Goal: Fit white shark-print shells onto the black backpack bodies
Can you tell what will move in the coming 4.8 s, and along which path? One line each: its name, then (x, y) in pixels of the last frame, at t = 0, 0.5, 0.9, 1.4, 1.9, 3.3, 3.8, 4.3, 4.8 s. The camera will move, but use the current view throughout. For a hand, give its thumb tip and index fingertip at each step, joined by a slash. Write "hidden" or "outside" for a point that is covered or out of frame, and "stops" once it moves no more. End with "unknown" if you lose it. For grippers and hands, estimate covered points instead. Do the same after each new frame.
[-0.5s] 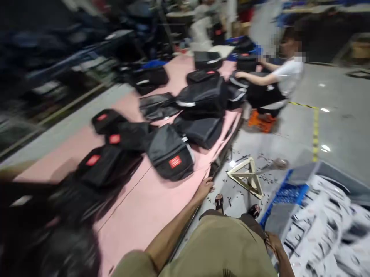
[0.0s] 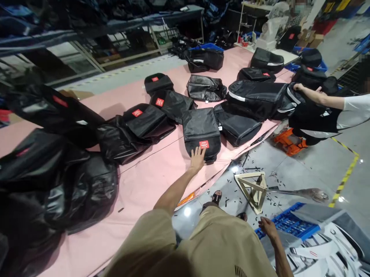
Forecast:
white New York backpack with black lining: (201, 133) (214, 146) (220, 157) (231, 165) (230, 168) (323, 221) (337, 191) (330, 198) (321, 193)
left hand: (205, 159)/(203, 148) (220, 158)/(218, 155) (198, 147)/(196, 147) (214, 142)/(211, 142) (213, 141)/(211, 142) (298, 185)/(323, 185) (323, 172)/(309, 170) unknown

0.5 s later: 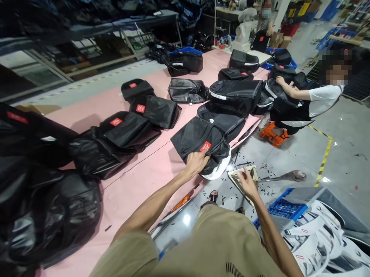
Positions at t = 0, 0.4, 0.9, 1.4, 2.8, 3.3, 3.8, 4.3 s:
white New York backpack with black lining: (200, 145) (206, 155) (218, 161) (218, 164) (301, 196) (312, 169) (306, 176) (299, 173)
left hand: (208, 156)/(206, 153) (183, 148)/(182, 148) (199, 141)/(197, 141) (198, 140)/(197, 142) (280, 170)/(300, 166) (300, 155)/(289, 156) unknown
right hand: (235, 169)/(237, 164) (236, 166)/(236, 178) (247, 174)/(244, 180) (246, 182)/(247, 186) (322, 190)/(317, 198) (316, 156)/(315, 170) (317, 179)/(310, 178) unknown

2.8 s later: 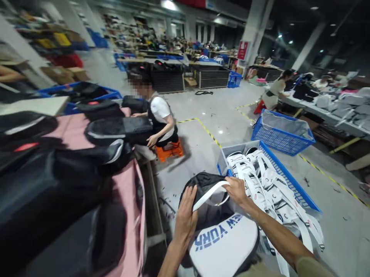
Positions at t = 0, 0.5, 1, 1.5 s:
white New York backpack with black lining: (219, 225) (205, 175) (208, 187) (203, 193)
left hand: (194, 209)/(197, 188) (192, 170)/(190, 176) unknown
right hand: (221, 182)/(226, 188) (199, 158)/(209, 164) (215, 170)/(213, 172) unknown

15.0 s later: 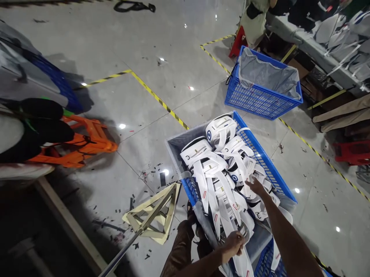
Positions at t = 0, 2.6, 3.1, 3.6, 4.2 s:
left hand: (248, 237)/(245, 242) outside unknown

